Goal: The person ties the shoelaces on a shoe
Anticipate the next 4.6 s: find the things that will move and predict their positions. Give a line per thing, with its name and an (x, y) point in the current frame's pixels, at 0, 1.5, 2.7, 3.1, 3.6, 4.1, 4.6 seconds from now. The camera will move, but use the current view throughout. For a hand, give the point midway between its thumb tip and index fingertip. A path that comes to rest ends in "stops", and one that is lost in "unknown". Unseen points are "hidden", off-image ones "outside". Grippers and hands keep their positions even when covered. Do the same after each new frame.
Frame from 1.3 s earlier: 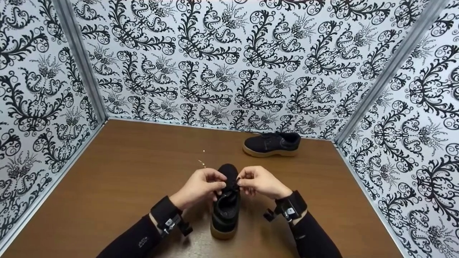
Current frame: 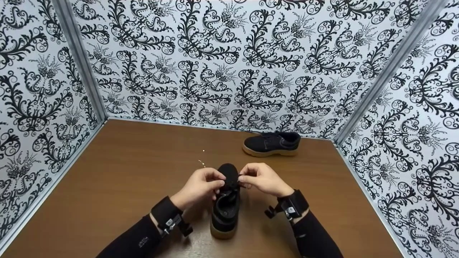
right hand: (240, 182) (240, 190) (243, 186) (242, 184) (245, 183) (250, 187) (245, 179)

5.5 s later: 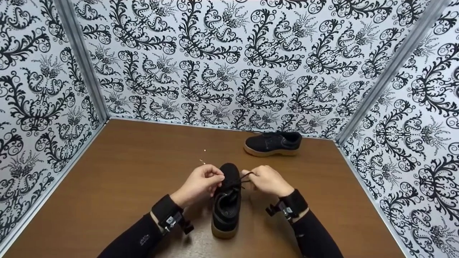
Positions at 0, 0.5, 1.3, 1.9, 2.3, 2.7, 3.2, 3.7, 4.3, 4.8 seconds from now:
right hand: (249, 181) (251, 182) (255, 182) (251, 178) (241, 186) (244, 189) (250, 188) (248, 182) (255, 184) (256, 186)

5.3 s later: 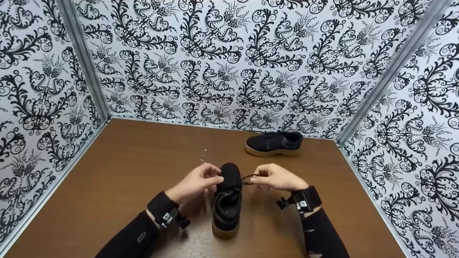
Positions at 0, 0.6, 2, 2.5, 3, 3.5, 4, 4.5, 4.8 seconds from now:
black shoe with tan sole: (228, 201) (227, 201) (226, 195) (204, 172) (178, 165) (163, 162) (156, 163) (149, 163) (139, 158)
left hand: (223, 180) (221, 202) (219, 197) (196, 172) (170, 165) (156, 166) (149, 169) (138, 166) (127, 162)
right hand: (254, 185) (247, 202) (240, 198) (219, 174) (193, 167) (178, 164) (169, 165) (162, 161) (168, 163)

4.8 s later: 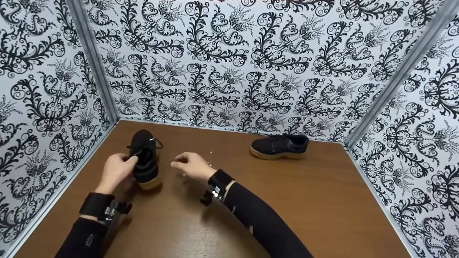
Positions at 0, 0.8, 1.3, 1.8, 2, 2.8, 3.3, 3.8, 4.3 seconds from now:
black shoe with tan sole: (146, 160) (127, 161) stops
left hand: (134, 164) (117, 159) (114, 150) (163, 144) (181, 149) (223, 164) (234, 165) (239, 164) (239, 164)
right hand: (174, 164) (180, 167) (188, 170) (212, 167) (223, 165) (263, 159) (291, 149) (297, 149) (296, 154)

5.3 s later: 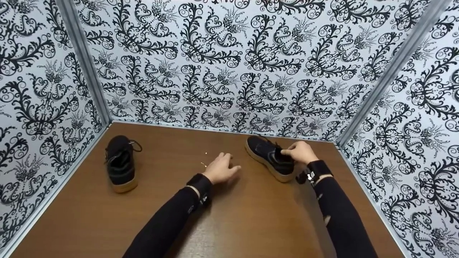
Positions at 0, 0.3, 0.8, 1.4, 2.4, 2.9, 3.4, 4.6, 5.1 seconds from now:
black shoe with tan sole: (271, 158) (266, 161) (260, 162) (248, 167) (231, 185) (230, 193) (228, 200) (228, 207) (228, 208)
left hand: (237, 164) (240, 163) (244, 162) (243, 163) (225, 180) (223, 189) (222, 197) (226, 197) (232, 198)
right hand: (285, 154) (281, 162) (274, 164) (262, 169) (245, 187) (244, 196) (243, 203) (242, 202) (243, 199)

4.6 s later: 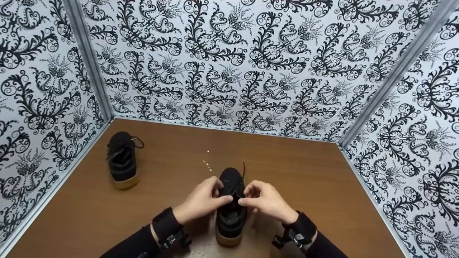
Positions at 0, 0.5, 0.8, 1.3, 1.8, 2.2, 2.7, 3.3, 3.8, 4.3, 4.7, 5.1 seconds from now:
left hand: (228, 196) (234, 197) (230, 194) (228, 189) (227, 187) (226, 187) (209, 170) (228, 187) (235, 192) (225, 179) (213, 166) (212, 161)
right hand: (244, 201) (246, 198) (253, 191) (254, 186) (256, 186) (261, 181) (254, 188) (241, 192) (243, 190) (252, 179) (261, 172) (262, 166)

